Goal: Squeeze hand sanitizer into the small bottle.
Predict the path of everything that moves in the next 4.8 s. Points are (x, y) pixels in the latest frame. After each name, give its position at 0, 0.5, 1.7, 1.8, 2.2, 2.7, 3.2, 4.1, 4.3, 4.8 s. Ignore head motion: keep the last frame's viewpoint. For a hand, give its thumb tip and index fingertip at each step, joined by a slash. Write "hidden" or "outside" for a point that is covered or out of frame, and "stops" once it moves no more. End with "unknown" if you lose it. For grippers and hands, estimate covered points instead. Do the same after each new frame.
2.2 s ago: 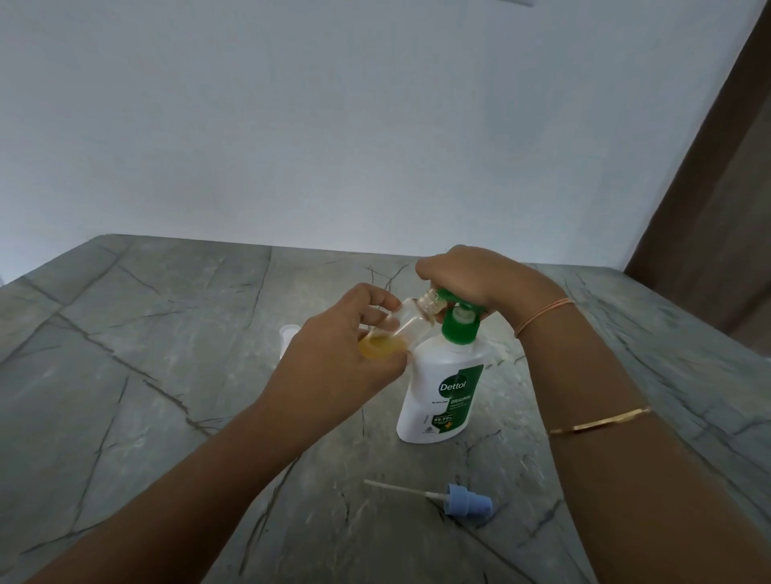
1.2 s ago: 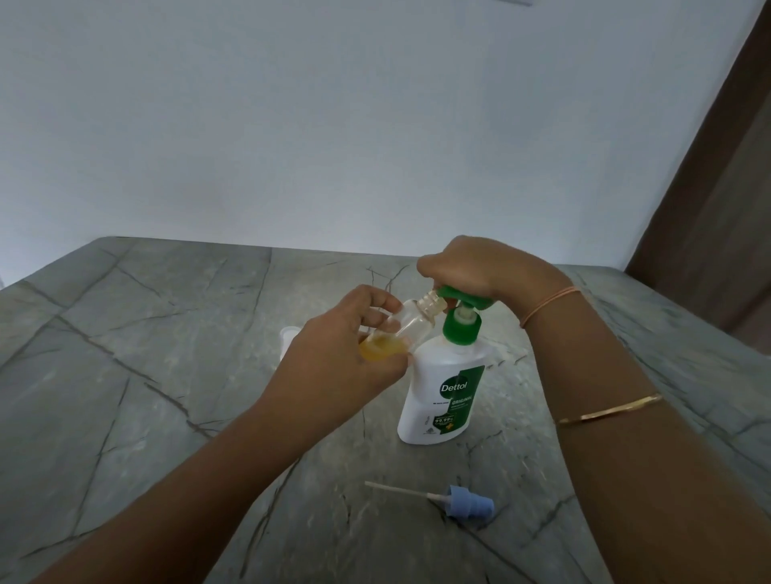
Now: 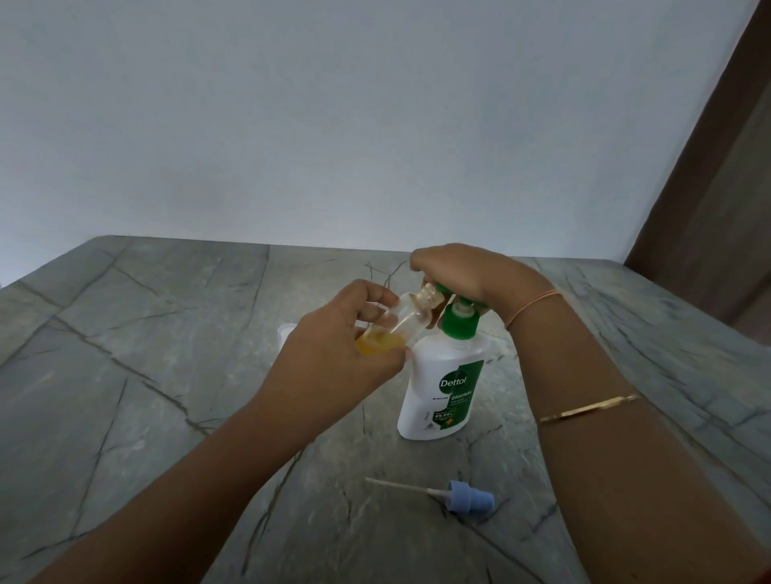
right hand: (413, 262)/(421, 296) (407, 265)/(414, 302) (409, 274)/(413, 308) (408, 270)/(411, 304) (424, 266)/(421, 297) (421, 268)/(414, 297) (422, 287)/(420, 310) stops

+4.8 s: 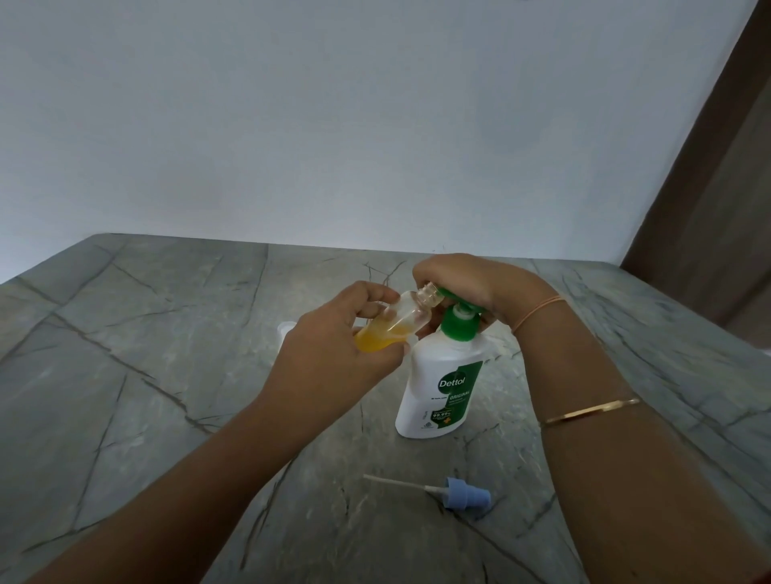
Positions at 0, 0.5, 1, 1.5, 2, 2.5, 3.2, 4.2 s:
right hand: (418, 288)/(421, 310) (415, 284)/(415, 310) (417, 284)/(418, 304) (417, 289)/(415, 319) (417, 281)/(416, 306) (415, 280)/(418, 305) (416, 285)/(417, 308) (416, 271)/(419, 295)

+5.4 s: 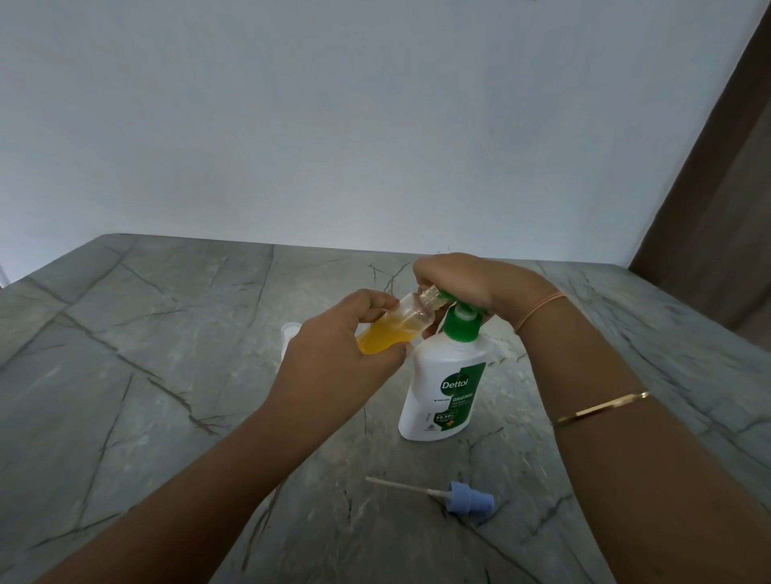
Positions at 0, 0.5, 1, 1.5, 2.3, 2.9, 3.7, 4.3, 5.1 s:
right hand: (416, 282)/(421, 315) (415, 278)/(417, 315) (419, 267)/(417, 295) (418, 277)/(423, 302) (417, 277)/(418, 297) (416, 281)/(414, 302) stops

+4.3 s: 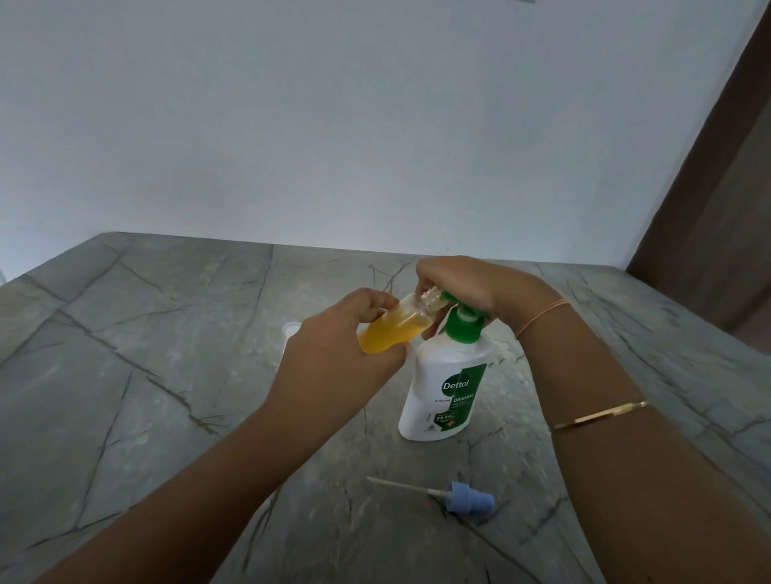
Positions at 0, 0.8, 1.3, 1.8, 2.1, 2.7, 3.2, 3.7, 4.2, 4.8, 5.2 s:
right hand: (418, 284)/(417, 305) (419, 282)/(415, 303) (418, 275)/(415, 297) (420, 268)/(414, 291) (418, 280)/(416, 300) (423, 273)/(416, 296) (420, 267)/(415, 294) (418, 276)/(416, 297) stops

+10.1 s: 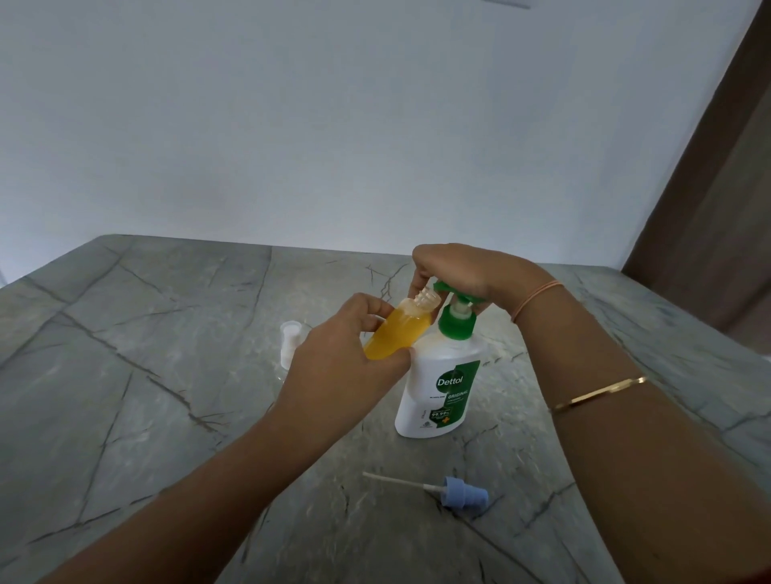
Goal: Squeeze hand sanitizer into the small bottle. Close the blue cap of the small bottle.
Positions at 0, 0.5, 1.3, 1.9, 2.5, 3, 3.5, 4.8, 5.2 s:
small clear bottle of yellow liquid: (400, 328) (400, 328) (396, 332) (363, 361) (353, 407) (357, 421) stops
blue spray cap with dip tube: (459, 494) (459, 494) (459, 494) (459, 494) (459, 494) (470, 448) (453, 416) (360, 378) (360, 384)
left hand: (417, 344)/(397, 310) (418, 344)/(396, 310) (408, 341)/(392, 313) (377, 370)/(362, 346) (371, 411)/(346, 378) (375, 428)/(352, 386) (377, 429)/(356, 390) (372, 422)/(347, 388) (375, 427)/(350, 395)
right hand: (415, 263)/(410, 294) (416, 269)/(409, 297) (417, 263)/(410, 295) (443, 213)/(431, 255) (454, 411)/(451, 411) (454, 447)/(459, 427) (435, 408)/(433, 403) (330, 388)/(370, 377) (349, 385)/(345, 370)

